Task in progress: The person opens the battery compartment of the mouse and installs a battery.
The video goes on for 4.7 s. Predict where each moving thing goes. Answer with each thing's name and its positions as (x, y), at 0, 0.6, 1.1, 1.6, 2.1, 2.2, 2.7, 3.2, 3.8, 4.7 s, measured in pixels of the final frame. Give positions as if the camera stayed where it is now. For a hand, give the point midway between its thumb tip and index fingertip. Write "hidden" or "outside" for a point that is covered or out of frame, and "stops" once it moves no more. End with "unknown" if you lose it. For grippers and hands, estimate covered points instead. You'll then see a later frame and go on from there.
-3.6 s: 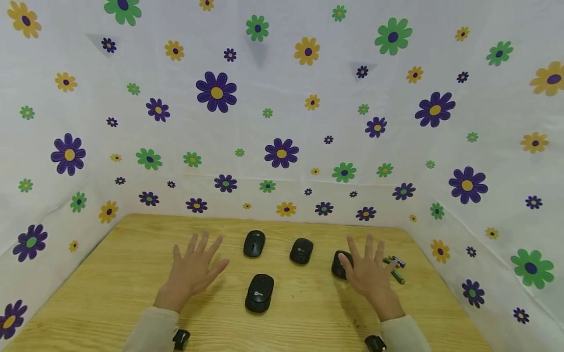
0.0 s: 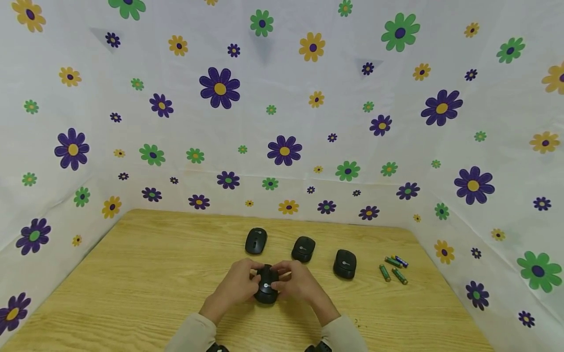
black wireless mouse: (266, 285) (269, 279) (270, 278) (272, 278) (273, 277) (274, 276) (275, 274) (277, 274) (279, 276) (281, 277)
left hand: (266, 269) (267, 264) (266, 258) (269, 262) (271, 263) (270, 263) (271, 263) (272, 264) (273, 270) (279, 266)
right hand: (273, 276) (274, 271) (271, 270) (270, 271) (272, 267) (273, 267) (278, 262) (280, 262) (283, 260) (285, 257)

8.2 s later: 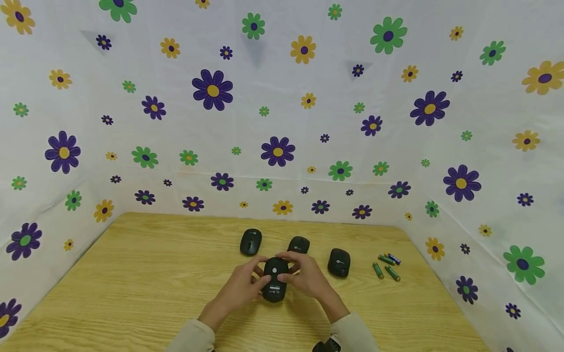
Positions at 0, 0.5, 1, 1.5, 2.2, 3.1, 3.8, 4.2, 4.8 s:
black wireless mouse: (274, 280) (274, 280) (275, 281) (273, 281) (272, 281) (270, 281) (264, 284) (257, 282) (242, 277)
left hand: (274, 266) (273, 267) (274, 268) (272, 268) (271, 268) (269, 268) (264, 271) (257, 267) (242, 264)

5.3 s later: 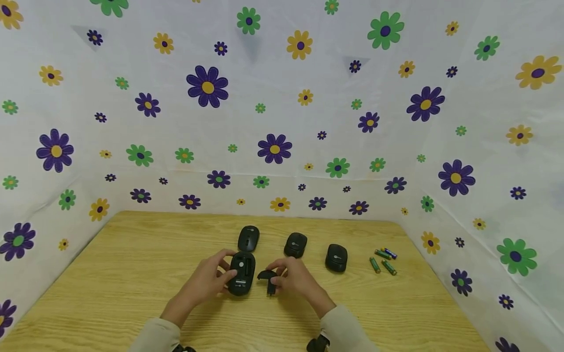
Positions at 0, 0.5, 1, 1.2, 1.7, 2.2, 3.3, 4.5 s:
right hand: (271, 273) (271, 278) (271, 280) (271, 281) (272, 281) (275, 277) (315, 255) (354, 251)

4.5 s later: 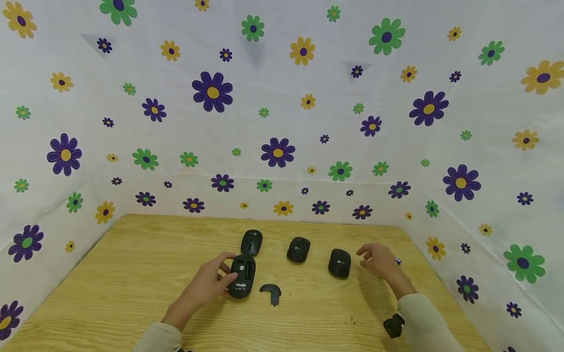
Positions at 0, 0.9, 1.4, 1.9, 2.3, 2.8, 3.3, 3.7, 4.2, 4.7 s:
green AA battery: hidden hidden hidden hidden (378, 273) (376, 270) (365, 262) (354, 257) (339, 256) (321, 259)
right hand: (358, 255) (369, 257) (372, 258) (370, 260) (370, 263) (371, 260) (361, 254) (350, 250) (335, 250) (319, 252)

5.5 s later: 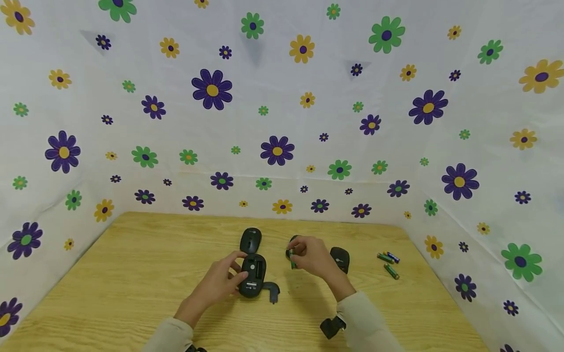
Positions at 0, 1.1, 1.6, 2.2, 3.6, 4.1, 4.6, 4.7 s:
green AA battery: (292, 259) (272, 260) (267, 261) (265, 264) (264, 269) stops
right hand: (290, 252) (272, 253) (269, 253) (266, 254) (265, 258) (264, 253) stops

